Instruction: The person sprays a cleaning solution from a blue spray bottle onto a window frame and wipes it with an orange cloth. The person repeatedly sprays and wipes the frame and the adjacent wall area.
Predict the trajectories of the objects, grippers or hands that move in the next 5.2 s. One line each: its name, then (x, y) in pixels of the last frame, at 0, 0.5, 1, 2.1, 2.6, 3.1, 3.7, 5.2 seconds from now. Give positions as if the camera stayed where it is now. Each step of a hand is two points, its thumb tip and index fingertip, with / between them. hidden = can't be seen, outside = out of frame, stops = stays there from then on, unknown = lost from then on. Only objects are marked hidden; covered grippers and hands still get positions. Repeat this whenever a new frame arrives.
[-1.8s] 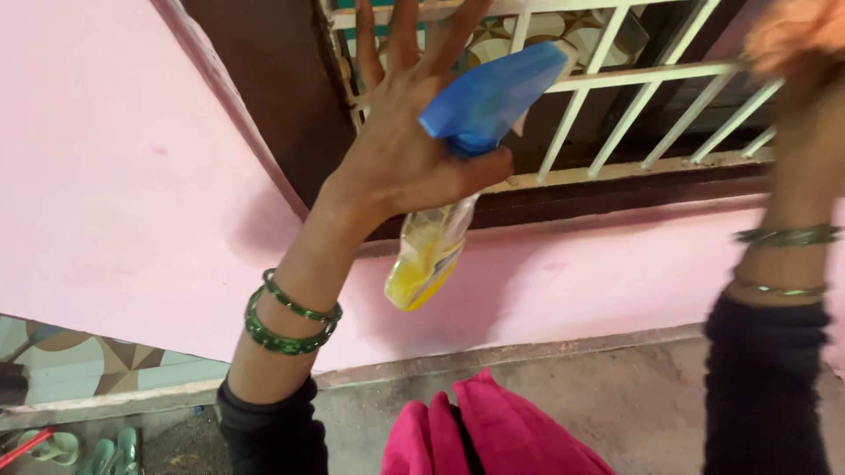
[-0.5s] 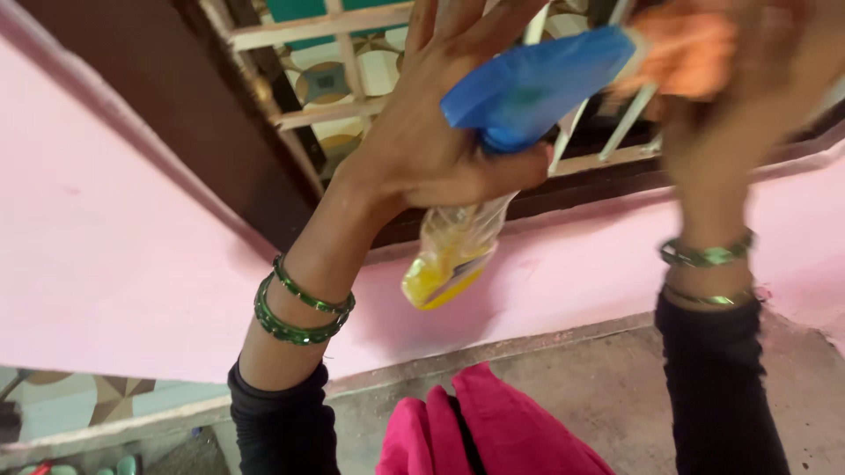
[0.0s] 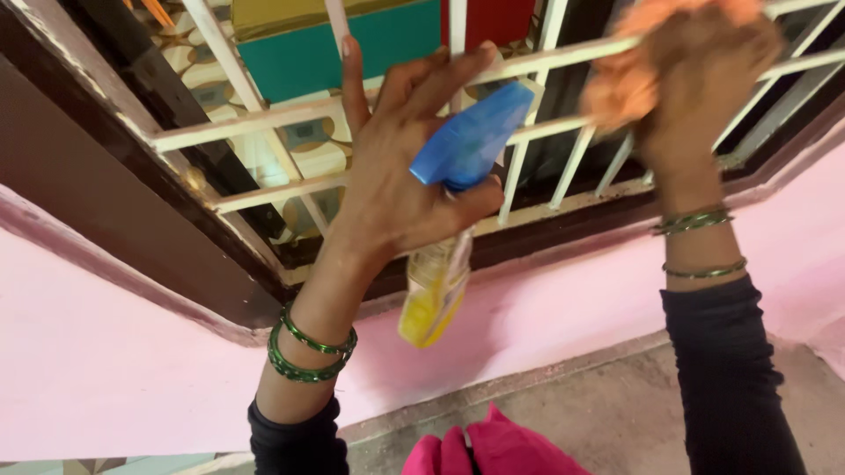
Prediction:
spray bottle with blue trigger head: (452, 211) (474, 205) (475, 206) (492, 191) (496, 188) (497, 190) (493, 178) (578, 150)
orange cloth: (647, 55) (669, 41) (691, 26) (639, 118) (643, 98) (802, 94) (683, 73) (795, 1)
left hand: (485, 186)/(493, 141) (500, 182)/(505, 144) (502, 181)/(504, 138) (520, 163)/(523, 119) (513, 172)/(521, 129) (517, 166)/(524, 98) (514, 171)/(514, 135) (609, 126)/(605, 82)

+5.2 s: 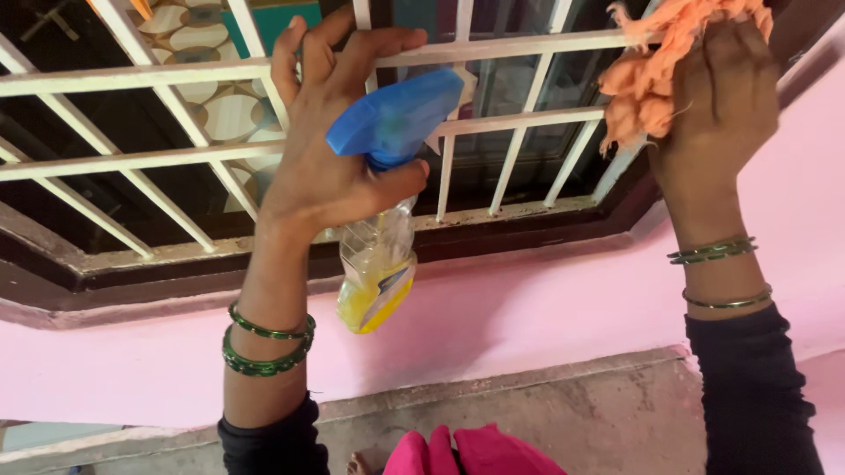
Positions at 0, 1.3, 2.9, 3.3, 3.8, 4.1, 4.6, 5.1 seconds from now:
spray bottle with blue trigger head: (387, 195) (387, 190) (374, 201) (374, 208) (238, 350) (160, 411) (110, 461) outside
orange cloth: (667, 66) (541, 132) hidden (621, 163) (563, 220) (355, 249) (458, 253) (589, 254)
left hand: (424, 174)/(423, 124) (422, 166)/(429, 101) (403, 172)/(419, 101) (401, 183)/(421, 113) (279, 335)/(251, 255) (201, 384)/(166, 346) (201, 446)/(155, 383) outside/(183, 426)
right hand: (659, 58)/(696, 12) (530, 134)/(568, 105) unknown

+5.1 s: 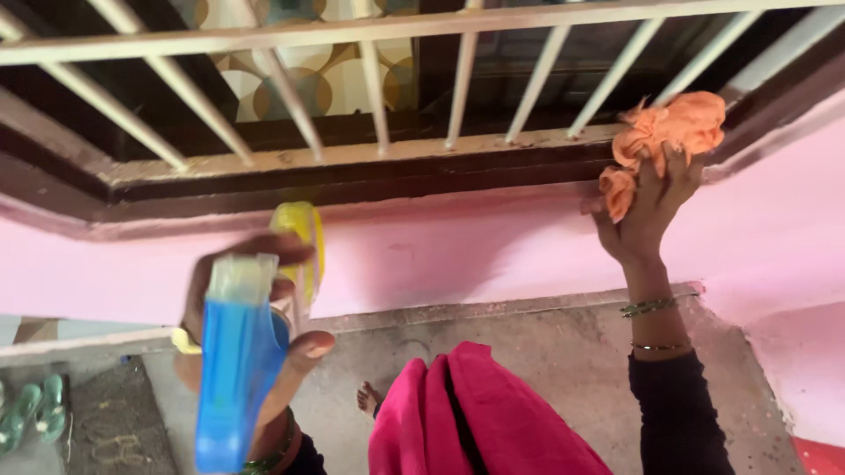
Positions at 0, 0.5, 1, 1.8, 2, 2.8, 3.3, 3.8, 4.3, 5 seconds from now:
spray bottle with blue trigger head: (261, 330) (212, 384) (108, 362) (80, 364) (84, 316) (39, 337) (84, 317) (146, 299) (180, 310) (175, 269)
orange cloth: (660, 145) (427, 146) (229, 178) (264, 182) (225, 174) (169, 148) (130, 131) (348, 172) (498, 154) (278, 168)
left hand: (332, 338)/(264, 247) (275, 355)/(227, 340) (150, 332)/(114, 330) (127, 340)/(90, 328) (130, 300)/(107, 288) (86, 325)/(60, 304) (131, 307)/(103, 290) (187, 292)/(159, 278) (216, 306)/(174, 268) (216, 263)/(193, 237)
right hand: (595, 194)/(642, 154) (413, 206)/(398, 187) (272, 226)/(260, 175) (300, 237)/(268, 213) (216, 218)/(192, 208) unknown

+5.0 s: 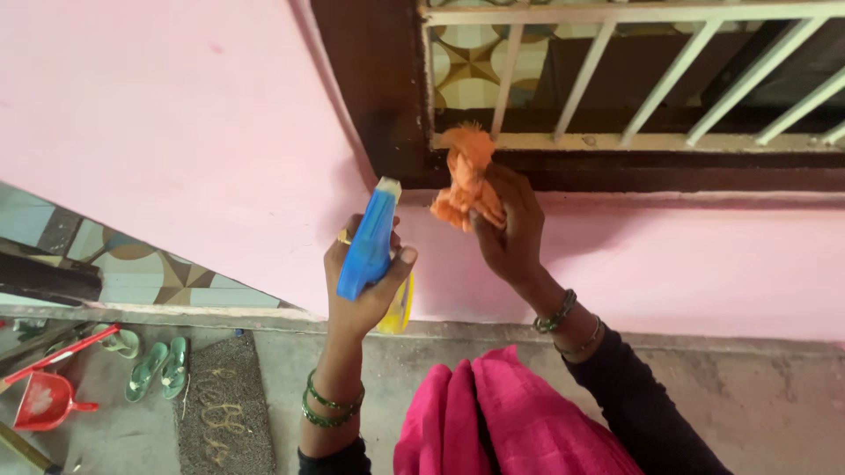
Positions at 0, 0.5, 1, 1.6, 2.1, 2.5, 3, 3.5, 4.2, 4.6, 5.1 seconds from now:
spray bottle with blue trigger head: (380, 257) (362, 224) (339, 287) (352, 292) (345, 310) (375, 297) (450, 270) (380, 310) (366, 326) (365, 333) (374, 335)
orange cloth: (467, 178) (424, 150) outside (407, 185) (320, 40) (394, 194) (662, 231) (439, 170) (521, 162) (517, 175) (396, 171)
left hand: (414, 257)/(396, 231) (402, 220)/(381, 198) (369, 282)/(352, 240) (380, 287)/(363, 249) (374, 304)/(353, 265) (411, 294)/(394, 264) (491, 263)/(477, 236) (410, 308)/(396, 279) (397, 327)/(385, 291) (395, 329)/(383, 297) (404, 340)/(391, 302)
right hand: (478, 208)/(484, 176) (405, 187)/(396, 177) outside (397, 209)/(391, 195) (322, 61)/(322, 46) (395, 209)/(386, 186) (636, 238)/(676, 228) (428, 182)/(421, 163) (527, 166)/(532, 143) (508, 192)/(507, 178) (414, 223)/(399, 201)

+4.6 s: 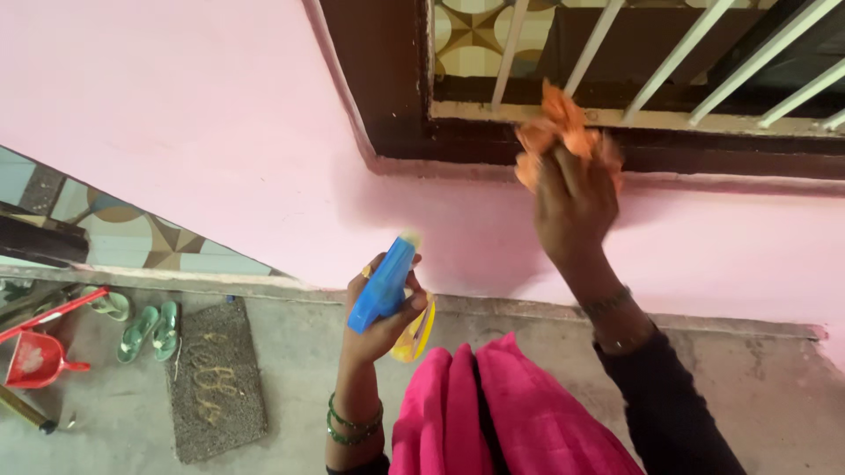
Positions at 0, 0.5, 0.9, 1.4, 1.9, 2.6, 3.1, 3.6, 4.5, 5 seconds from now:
spray bottle with blue trigger head: (393, 298) (403, 301) (432, 287) (515, 252) (636, 249) outside outside outside outside outside
orange cloth: (561, 139) (434, 127) (534, 145) outside (621, 156) outside outside outside (802, 175) outside
left hand: (425, 295)/(412, 262) (435, 306)/(420, 268) (471, 298)/(451, 255) (561, 277)/(543, 224) (677, 295)/(642, 252) outside outside outside outside outside
right hand: (549, 156)/(550, 141) (449, 185)/(437, 160) (519, 177)/(529, 156) outside (579, 214)/(633, 175) outside outside outside (783, 193)/outside unknown

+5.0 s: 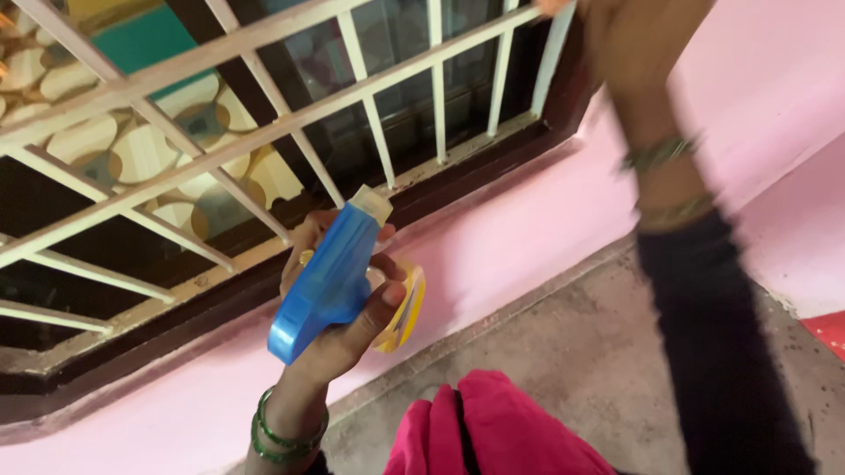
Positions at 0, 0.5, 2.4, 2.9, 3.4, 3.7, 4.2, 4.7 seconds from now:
spray bottle with blue trigger head: (350, 284) (365, 264) (428, 188) (450, 187) (417, 177) (423, 196) (414, 208) (409, 199)
orange cloth: (519, 126) (594, 28) outside (616, 139) (484, 188) (556, 158) (602, 41) outside
left hand: (401, 289)/(372, 230) (409, 270)/(377, 210) (453, 149)/(384, 143) (475, 145)/(403, 141) (438, 132)/(379, 118) (446, 143)/(391, 115) (446, 152)/(395, 118) (432, 160)/(387, 122)

